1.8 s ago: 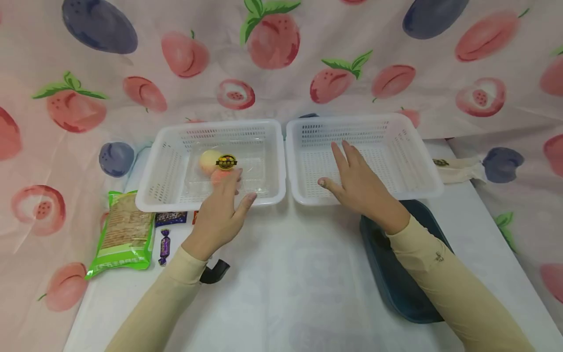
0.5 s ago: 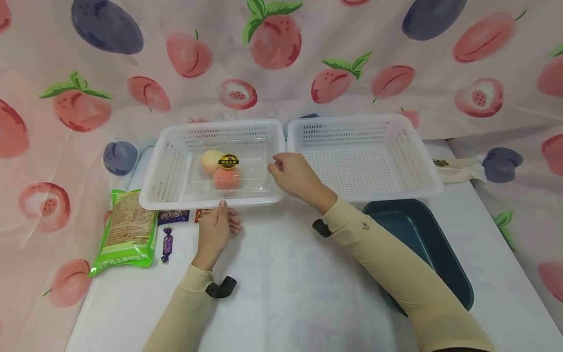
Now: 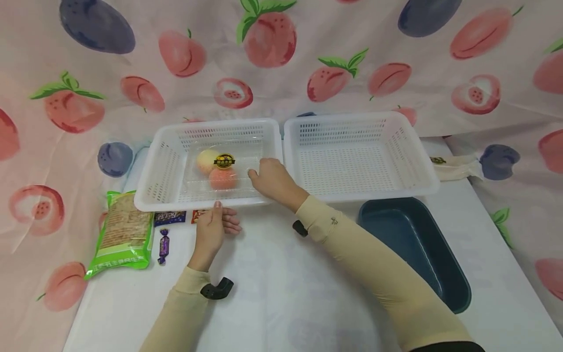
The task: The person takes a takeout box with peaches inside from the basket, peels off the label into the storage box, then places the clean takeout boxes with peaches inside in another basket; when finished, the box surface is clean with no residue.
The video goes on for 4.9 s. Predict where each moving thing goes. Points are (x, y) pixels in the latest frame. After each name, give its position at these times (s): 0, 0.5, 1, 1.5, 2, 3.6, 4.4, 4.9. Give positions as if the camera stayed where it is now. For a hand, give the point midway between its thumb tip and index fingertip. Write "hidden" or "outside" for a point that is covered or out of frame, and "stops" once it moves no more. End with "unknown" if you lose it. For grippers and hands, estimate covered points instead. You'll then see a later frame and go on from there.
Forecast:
clear plastic takeout box with peaches: (224, 166) (223, 165) (220, 166) (218, 167) (214, 167) (237, 161) (264, 188) (278, 210)
black and gold label sticker: (224, 160) (224, 159) (219, 161) (217, 161) (211, 161) (239, 155) (264, 182) (281, 206)
right hand: (257, 173) (255, 169) (251, 173) (251, 176) (249, 171) (291, 161) (321, 186) (336, 209)

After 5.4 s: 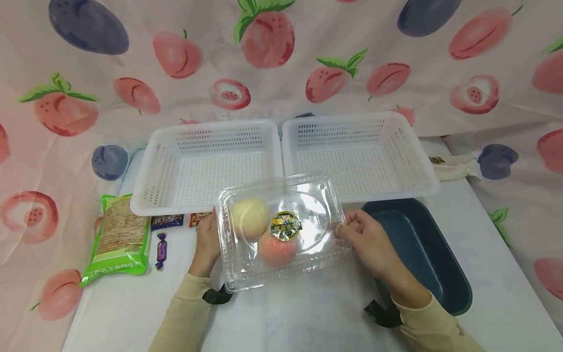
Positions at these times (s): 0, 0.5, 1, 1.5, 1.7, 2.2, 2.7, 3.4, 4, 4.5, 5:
clear plastic takeout box with peaches: (283, 232) (287, 243) (299, 247) (300, 249) stops
black and gold label sticker: (285, 226) (290, 242) (299, 245) stops
left hand: (222, 218) (222, 217) (229, 211) (229, 211) (229, 211) (229, 211) (220, 214) (244, 230) (255, 236) stops
right hand: (341, 228) (345, 240) (351, 252) (350, 256) (348, 259) (346, 253) (363, 227) (344, 199) (305, 227) (301, 237) (307, 245)

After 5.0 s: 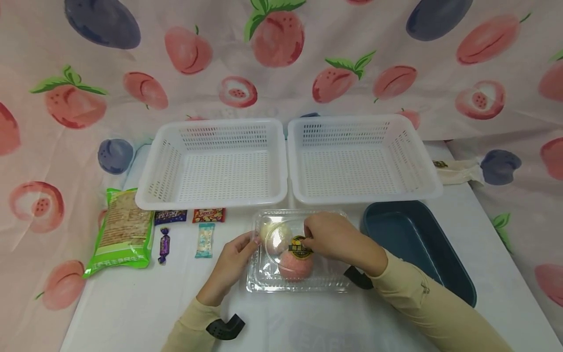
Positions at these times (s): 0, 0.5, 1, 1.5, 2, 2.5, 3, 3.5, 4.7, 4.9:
black and gold label sticker: (300, 247) (300, 247) (300, 247) (301, 247) (300, 248) (301, 248) (312, 235) (355, 212) (385, 230) (386, 233)
right hand: (310, 244) (314, 241) (314, 241) (313, 239) (312, 240) (312, 241) (322, 228) (365, 209) (395, 227) (397, 229)

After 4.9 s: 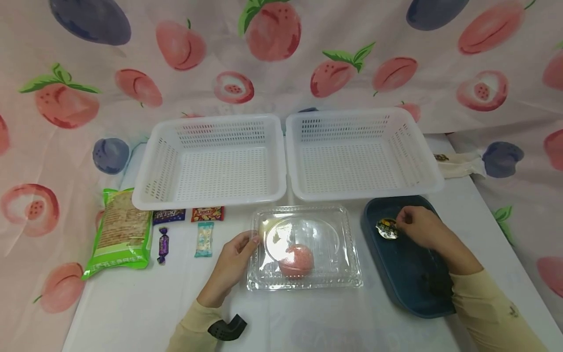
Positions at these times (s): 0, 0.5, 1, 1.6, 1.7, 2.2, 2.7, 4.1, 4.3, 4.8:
right hand: (398, 225) (397, 228) (397, 231) (395, 231) (395, 231) (392, 229) (382, 228) (376, 222) (374, 217) (408, 154)

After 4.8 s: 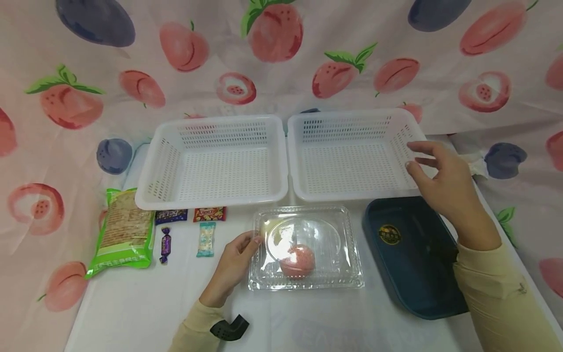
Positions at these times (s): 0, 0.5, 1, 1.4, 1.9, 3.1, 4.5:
clear plastic takeout box with peaches: (305, 247) (304, 248) (305, 247) (305, 247) (306, 249) (309, 243) (330, 153)
left hand: (263, 235) (263, 235) (263, 235) (264, 235) (264, 237) (264, 235) (282, 153)
right hand: (410, 155) (439, 141) (436, 165) (437, 172) (437, 171) stops

